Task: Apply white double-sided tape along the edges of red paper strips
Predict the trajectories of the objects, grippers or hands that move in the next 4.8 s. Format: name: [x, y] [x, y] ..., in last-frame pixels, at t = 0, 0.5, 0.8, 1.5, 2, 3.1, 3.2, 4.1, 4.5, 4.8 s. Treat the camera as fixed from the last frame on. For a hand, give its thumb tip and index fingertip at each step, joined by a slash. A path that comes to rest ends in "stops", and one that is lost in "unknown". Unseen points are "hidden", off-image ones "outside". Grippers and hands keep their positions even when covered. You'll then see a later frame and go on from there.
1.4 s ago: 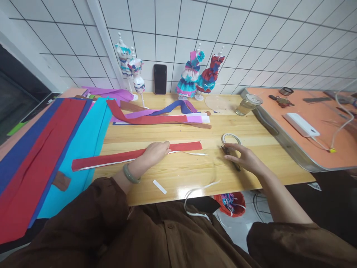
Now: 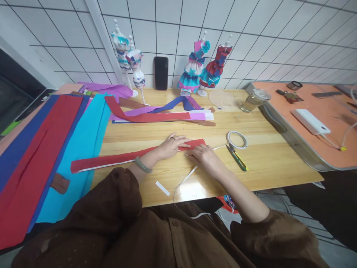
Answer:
left hand: [176, 146]/[191, 141] [177, 147]/[192, 139] [177, 146]/[189, 130] [175, 146]/[190, 136] stops
right hand: [190, 157]/[187, 155] [190, 158]/[187, 158] [190, 153]/[190, 155] [192, 153]/[191, 155] [192, 149]/[191, 151] stops

